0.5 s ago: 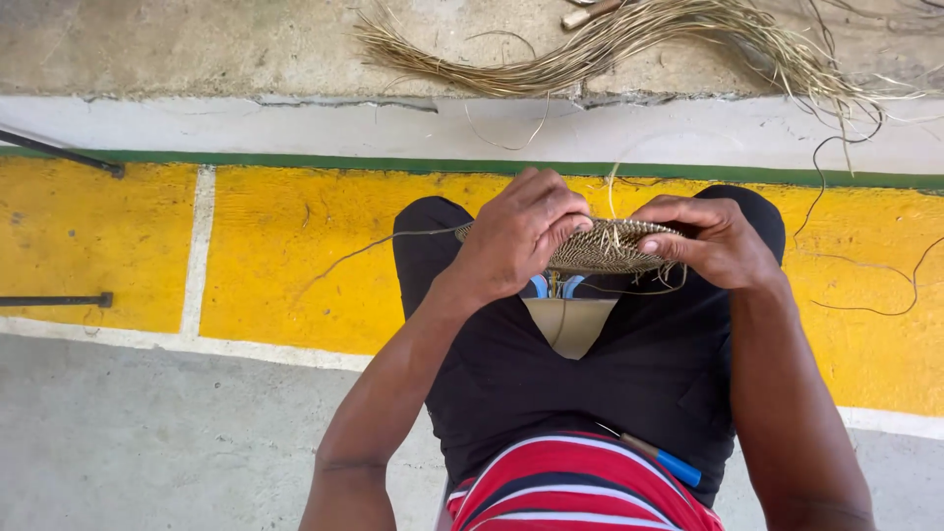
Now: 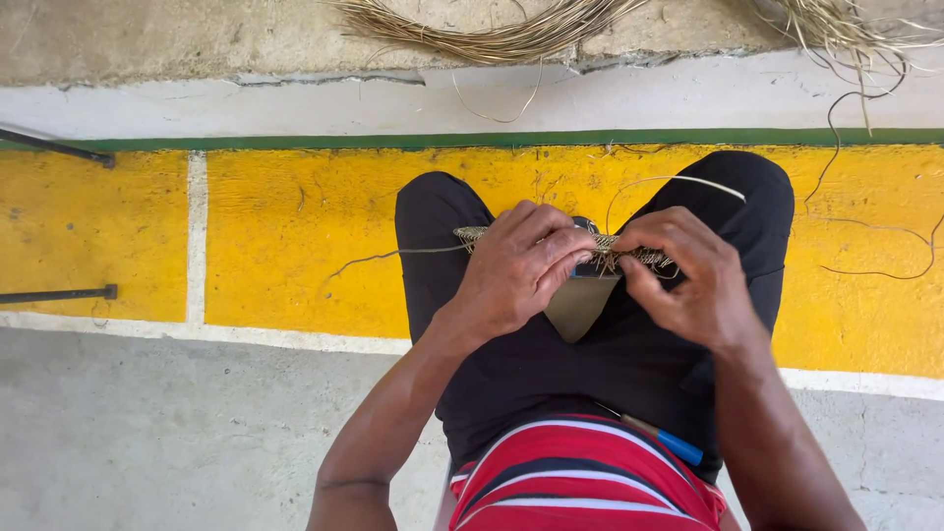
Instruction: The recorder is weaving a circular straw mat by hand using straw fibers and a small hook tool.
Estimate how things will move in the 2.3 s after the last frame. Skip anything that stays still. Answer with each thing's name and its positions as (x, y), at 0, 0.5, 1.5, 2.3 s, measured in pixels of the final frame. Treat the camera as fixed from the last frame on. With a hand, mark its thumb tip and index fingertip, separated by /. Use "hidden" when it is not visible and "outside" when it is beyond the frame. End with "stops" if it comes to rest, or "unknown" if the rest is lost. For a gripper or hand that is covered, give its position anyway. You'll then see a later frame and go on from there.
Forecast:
circular woven straw mat: (587, 248) (582, 246) (569, 248) (566, 243)
left hand: (584, 267)/(592, 244) (593, 264)/(593, 246) (552, 255)/(527, 251) (546, 254)/(551, 224)
right hand: (624, 268)/(622, 248) (605, 258)/(616, 249) (590, 265)/(590, 245) (570, 259)/(587, 248)

